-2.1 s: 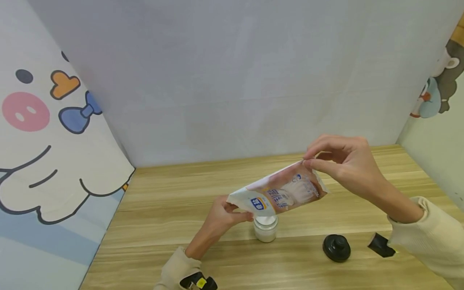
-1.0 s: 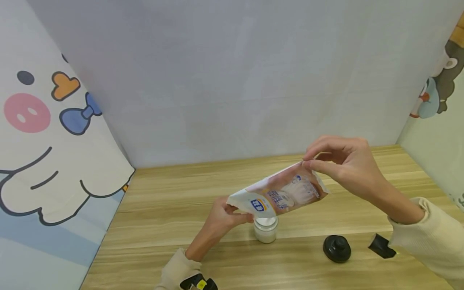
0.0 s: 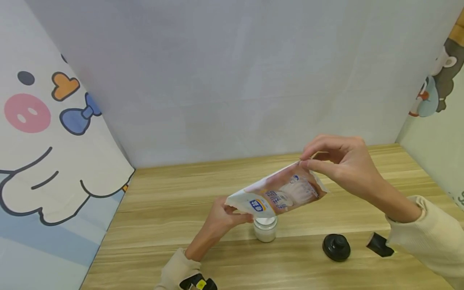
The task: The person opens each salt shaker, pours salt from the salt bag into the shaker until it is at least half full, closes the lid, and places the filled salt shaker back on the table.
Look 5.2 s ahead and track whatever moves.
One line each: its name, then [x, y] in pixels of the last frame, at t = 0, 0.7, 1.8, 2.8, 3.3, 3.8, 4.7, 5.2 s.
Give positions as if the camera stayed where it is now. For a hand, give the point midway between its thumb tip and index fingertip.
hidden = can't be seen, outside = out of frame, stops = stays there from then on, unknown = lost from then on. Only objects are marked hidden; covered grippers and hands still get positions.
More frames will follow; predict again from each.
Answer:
left hand: [249, 206] [250, 206] [250, 206] [249, 206] [250, 206] [246, 203] [236, 183] [244, 171]

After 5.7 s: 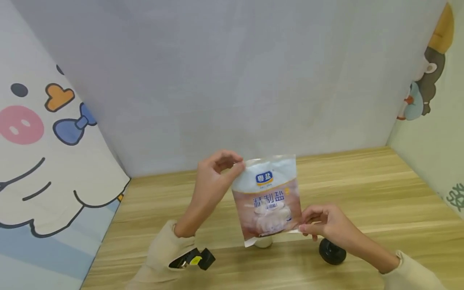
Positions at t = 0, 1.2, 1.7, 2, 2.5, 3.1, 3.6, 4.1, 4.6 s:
pink and white salt bag: [268, 200] [257, 168] [258, 178] [258, 184] [258, 192] stops
left hand: [240, 162] [235, 146] [236, 165] [238, 172] [237, 180] [236, 181] [228, 176] [230, 186] [239, 206]
right hand: [292, 221] [276, 186] [278, 192] [275, 195] [275, 202] [277, 201] [281, 193] [289, 188] [305, 194]

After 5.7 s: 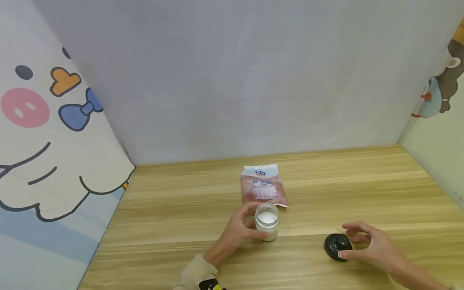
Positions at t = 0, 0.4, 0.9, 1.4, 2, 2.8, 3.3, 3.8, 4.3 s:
black salt shaker lid: [338, 246] [337, 247] [336, 249] [334, 234] [324, 211] [297, 204] [278, 208] [269, 214] [268, 214]
right hand: [332, 233] [326, 240] [323, 243] [322, 227] [313, 207] [288, 202] [270, 203] [262, 210] [260, 208]

